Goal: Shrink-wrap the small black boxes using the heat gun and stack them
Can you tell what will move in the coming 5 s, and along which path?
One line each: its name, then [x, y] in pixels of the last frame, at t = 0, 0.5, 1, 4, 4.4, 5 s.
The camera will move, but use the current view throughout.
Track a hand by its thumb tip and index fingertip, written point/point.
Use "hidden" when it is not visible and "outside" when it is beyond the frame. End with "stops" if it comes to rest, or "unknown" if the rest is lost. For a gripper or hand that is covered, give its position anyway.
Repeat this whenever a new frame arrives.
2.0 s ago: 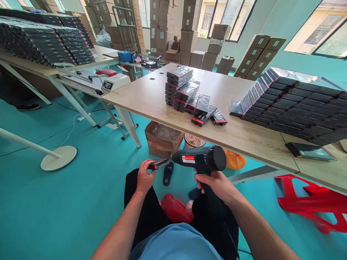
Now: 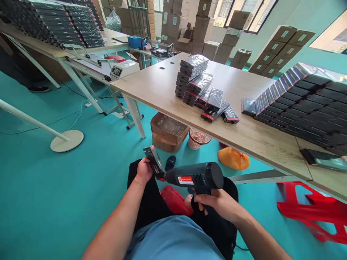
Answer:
black heat gun: [196, 178] [226, 184] [242, 180] outside outside [237, 196]
small black cable box: [155, 162] [148, 163] [153, 165] hidden [180, 163] [124, 161]
left hand: [151, 159]/[153, 157] [141, 150]/[154, 150] [147, 153]/[158, 151] unknown
right hand: [194, 197]/[196, 201] [222, 197]/[217, 195] [236, 189]/[229, 186] outside outside [237, 210]/[230, 206]

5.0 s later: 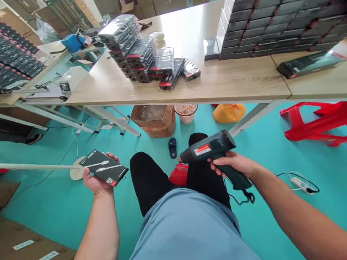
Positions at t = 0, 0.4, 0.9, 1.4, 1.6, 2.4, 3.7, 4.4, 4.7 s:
black heat gun: [211, 150] [188, 149] [164, 139] [172, 136] [168, 138] [172, 133] [168, 160] [176, 141] [164, 143]
small black cable box: [104, 168] [120, 168] [141, 160] [137, 151] [140, 147] [140, 144] [142, 167] [148, 177] [147, 172]
left hand: [83, 167]/[98, 154] [101, 166]/[116, 156] [132, 150]/[144, 149] [137, 157]/[137, 147] [138, 152]/[138, 145] [138, 148]/[138, 143] [134, 149]/[149, 146] [138, 156]/[157, 155] unknown
right hand: [212, 162]/[209, 161] [188, 160]/[189, 161] [159, 157]/[162, 157] [168, 154]/[171, 152] [165, 157]/[168, 157] [168, 148]/[172, 149] [172, 178]/[175, 179] [175, 153]/[175, 154] [164, 156]/[165, 158]

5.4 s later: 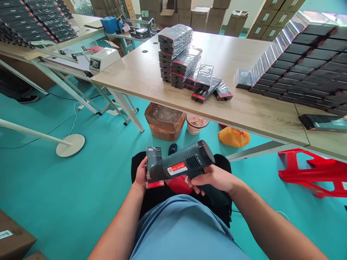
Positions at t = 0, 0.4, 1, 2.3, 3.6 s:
black heat gun: [185, 165] [184, 165] [190, 159] [203, 158] [203, 148]
small black cable box: [155, 165] [144, 153] [143, 151] [143, 151] [156, 150]
left hand: [149, 157]/[159, 156] [131, 150]/[145, 145] [134, 146]/[145, 145] [138, 152]/[139, 148] [150, 153]/[152, 148]
right hand: [192, 180]/[190, 180] [184, 182]/[186, 186] [187, 176]/[186, 176] [202, 176]/[199, 174] [197, 165]/[195, 164]

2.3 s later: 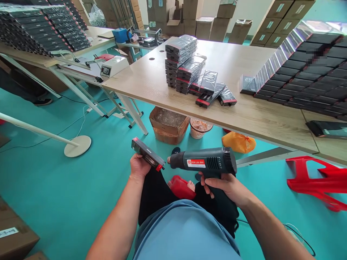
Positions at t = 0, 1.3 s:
black heat gun: [207, 162] [207, 152]
small black cable box: [147, 154] [160, 153]
left hand: [142, 155]/[143, 150] [154, 156]/[156, 151]
right hand: [206, 180]/[202, 179] [201, 169]/[199, 168]

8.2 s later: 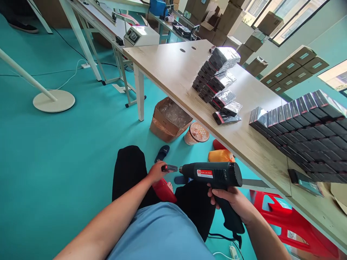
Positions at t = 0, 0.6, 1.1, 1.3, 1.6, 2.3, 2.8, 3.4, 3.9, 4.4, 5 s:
black heat gun: [214, 174] [213, 173] [227, 175] [228, 184] [224, 186] [215, 188] [206, 173] [208, 158] [218, 175] [215, 167] [219, 183]
small black cable box: hidden [170, 169] [165, 170] [159, 162] [158, 161] [164, 160] [163, 164] [162, 169] [165, 163] [167, 161] [161, 146]
left hand: [170, 171]/[167, 170] [167, 173]/[168, 171] [167, 162]/[165, 160] [158, 151]/[160, 155] [155, 149]/[162, 150] [171, 151]/[166, 149] unknown
right hand: [213, 188]/[208, 186] [209, 185]/[206, 184] [224, 187]/[216, 184] [230, 200]/[218, 195] [228, 206]/[214, 199] [216, 208]/[208, 202] [203, 189]/[198, 186] [202, 170]/[200, 168] [214, 188]/[205, 185] [207, 184]/[201, 181] [215, 197]/[206, 190]

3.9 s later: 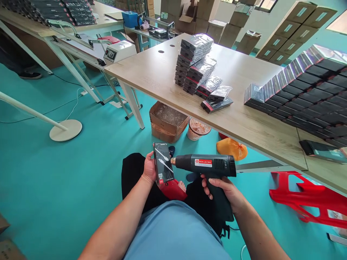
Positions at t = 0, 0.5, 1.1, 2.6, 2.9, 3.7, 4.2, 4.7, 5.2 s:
black heat gun: [211, 165] [204, 158] [213, 172] [208, 150] [203, 152] [207, 143] [202, 140] [197, 154] [193, 160]
small black cable box: [164, 163] [165, 162] [156, 149] [164, 163] [164, 165] [161, 162] [158, 159] [158, 156] [153, 153]
left hand: [155, 151]/[167, 151] [159, 151]/[166, 152] [145, 142]/[158, 139] [161, 154]/[166, 157] [162, 154]/[168, 158] [157, 152]/[164, 154] [153, 150]/[162, 150] [151, 147]/[161, 145] [147, 145]/[158, 142]
right hand: [208, 178]/[202, 177] [197, 175]/[194, 174] [209, 187]/[202, 181] [201, 172]/[198, 169] [198, 174]/[198, 172] [196, 160]/[197, 156] [196, 159]/[196, 155] [199, 179]/[198, 177] [195, 185]/[196, 183]

